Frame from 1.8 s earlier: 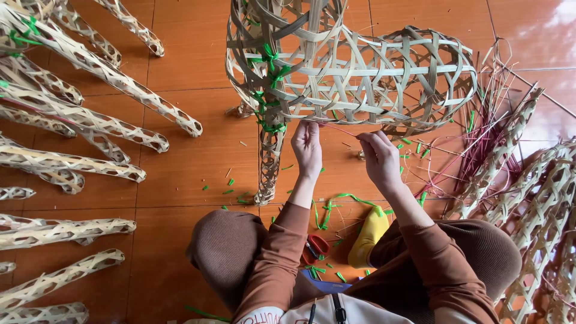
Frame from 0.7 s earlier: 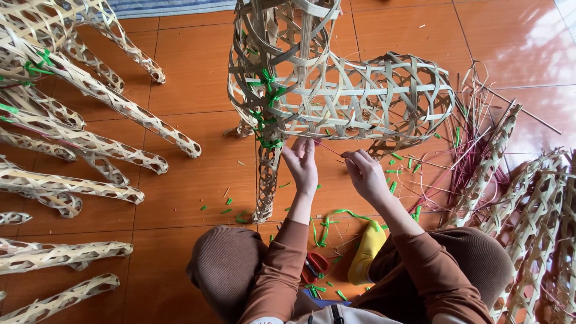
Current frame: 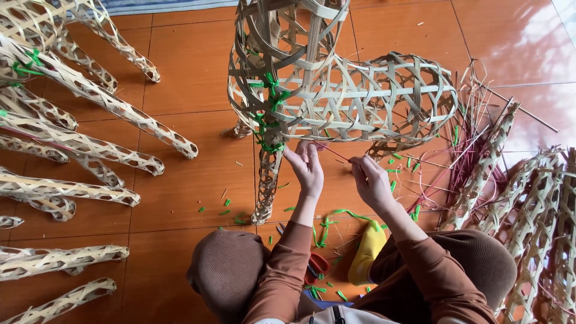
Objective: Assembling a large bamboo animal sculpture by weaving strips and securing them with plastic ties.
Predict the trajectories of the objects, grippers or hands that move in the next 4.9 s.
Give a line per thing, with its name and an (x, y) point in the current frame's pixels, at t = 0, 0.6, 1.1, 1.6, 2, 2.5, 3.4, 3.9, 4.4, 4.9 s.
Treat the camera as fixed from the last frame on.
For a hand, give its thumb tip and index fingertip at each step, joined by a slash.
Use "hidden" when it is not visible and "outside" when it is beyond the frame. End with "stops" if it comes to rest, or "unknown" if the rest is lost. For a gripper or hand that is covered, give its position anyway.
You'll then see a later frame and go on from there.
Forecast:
woven bamboo animal frame: (328, 94) (332, 98) (333, 98) (333, 98) (333, 97) (341, 92) (336, 91) (338, 96) stops
thin red bamboo strip: (335, 153) (338, 150) (337, 144) (334, 144) (334, 144) (334, 142) (336, 140) (331, 143) (320, 140) (317, 137)
left hand: (312, 145)/(284, 132) (312, 144)/(293, 130) (312, 144)/(296, 130) (313, 144)/(296, 130) (313, 143)/(296, 129) (317, 142)/(303, 126) (292, 133)/(304, 130) (296, 136)/(297, 117) (301, 138)/(298, 120) (301, 134)/(301, 126)
right hand: (355, 164)/(348, 161) (360, 157)/(352, 155) (363, 147)/(354, 146) (353, 145)/(344, 146) (351, 145)/(345, 148) (350, 144)/(342, 140) (358, 146)/(348, 145) (350, 149)/(342, 148) (327, 142)/(323, 141) (327, 143)/(321, 142)

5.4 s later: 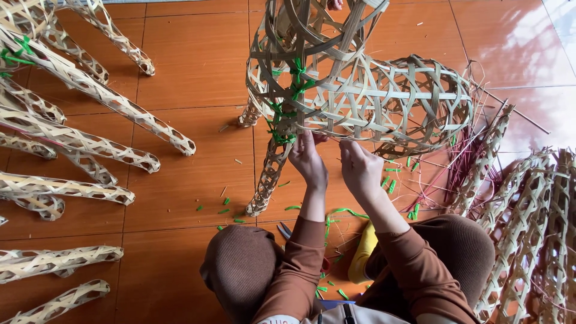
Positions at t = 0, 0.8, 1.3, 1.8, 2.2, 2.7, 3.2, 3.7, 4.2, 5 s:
left hand: (307, 131)/(313, 127) (308, 129)/(316, 131) (310, 129)/(318, 130) (319, 135)/(320, 138) (320, 135)/(316, 129) (319, 139)/(314, 135) (319, 138)/(315, 134) (319, 140)/(314, 135) (320, 136)/(314, 131) (323, 137)/(317, 133)

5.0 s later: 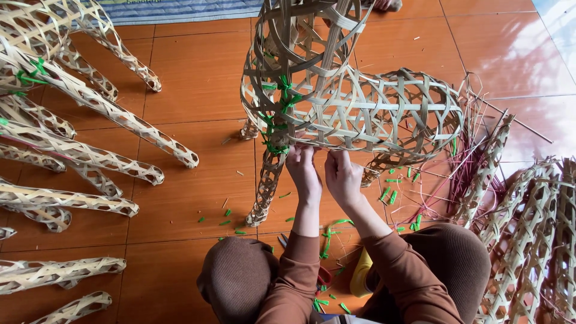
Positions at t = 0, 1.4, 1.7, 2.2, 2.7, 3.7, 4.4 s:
thin red bamboo strip: (321, 148) (324, 149) (326, 146) (328, 130) (323, 131) (320, 134) (314, 128)
left hand: (317, 144)/(311, 140) (310, 138)/(313, 138) (316, 147)/(300, 132) (322, 122)/(302, 102) (323, 123)/(302, 107) (324, 125)/(306, 109) (316, 129)/(303, 116)
right hand: (333, 155)/(331, 157) (335, 155)/(334, 158) (336, 153)/(336, 154) (342, 133)/(341, 140) (338, 145)/(327, 136) (338, 149)/(323, 135) (327, 144)/(319, 131)

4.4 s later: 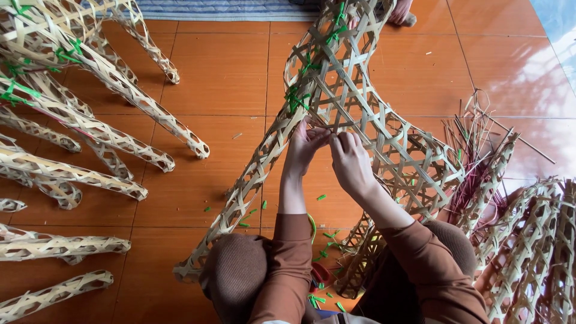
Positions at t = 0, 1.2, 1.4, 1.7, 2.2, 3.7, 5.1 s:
thin red bamboo strip: (326, 131) (341, 142) (342, 143) (344, 149) (345, 147) (346, 146) (351, 152)
left hand: (327, 132)/(315, 118) (328, 123)/(320, 116) (327, 124)/(320, 119) (325, 125)/(319, 120) (341, 133)/(316, 114) (361, 157)/(354, 153) (360, 156)/(352, 154)
right hand: (338, 148)/(330, 134) (358, 161)/(358, 161) (356, 159)/(356, 159) (386, 160)/(386, 158) (373, 167)/(370, 165) (368, 161)/(365, 158) (382, 160)/(377, 156)

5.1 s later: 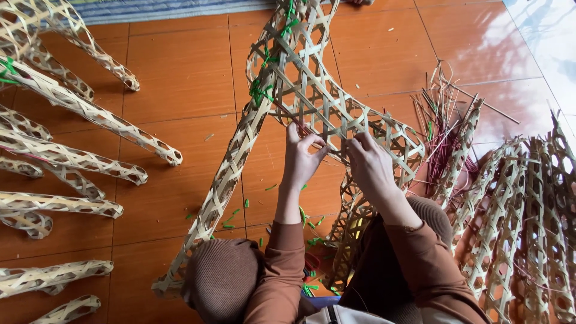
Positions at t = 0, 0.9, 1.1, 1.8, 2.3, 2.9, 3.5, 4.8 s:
woven bamboo animal frame: (320, 103) (320, 106) (318, 107) (316, 106) (318, 87) (300, 94) (307, 93) (289, 105)
left hand: (331, 147)/(323, 145) (330, 149)/(324, 146) (328, 149)/(322, 146) (322, 146)/(306, 131) (238, 152)/(216, 132) (259, 178)/(240, 165) (262, 175)/(235, 153) (247, 157)/(238, 147)
right hand: (351, 148)/(346, 145) (348, 157)/(344, 120) (347, 156)/(344, 121) (344, 157)/(343, 122) (346, 138)/(343, 113) (338, 139)/(335, 125) (358, 173)/(360, 178) (338, 159)/(345, 154)

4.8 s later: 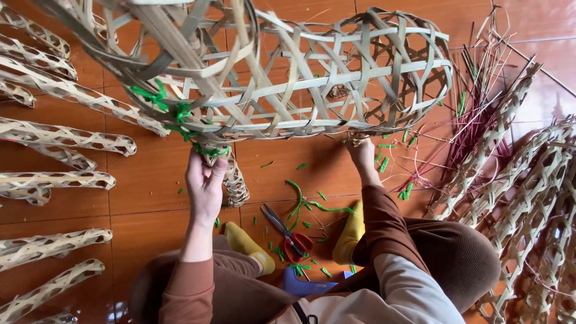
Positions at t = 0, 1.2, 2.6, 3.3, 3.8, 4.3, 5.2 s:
woven bamboo animal frame: (284, 81) (298, 44) (270, 26) (264, 37) (273, 87) (215, 58) (234, 92)
left hand: (221, 161)/(212, 145) (152, 162)/(148, 154) (234, 167)/(224, 148) (221, 167)/(203, 138) (224, 163)/(213, 129) (280, 164)/(277, 146) (224, 175)/(214, 166)
right hand: (345, 141)/(354, 136) (209, 147)/(231, 123) (318, 139)/(334, 97) (326, 140)/(343, 125) (324, 148)/(340, 147) (295, 173)/(288, 124) (356, 135)/(366, 104)

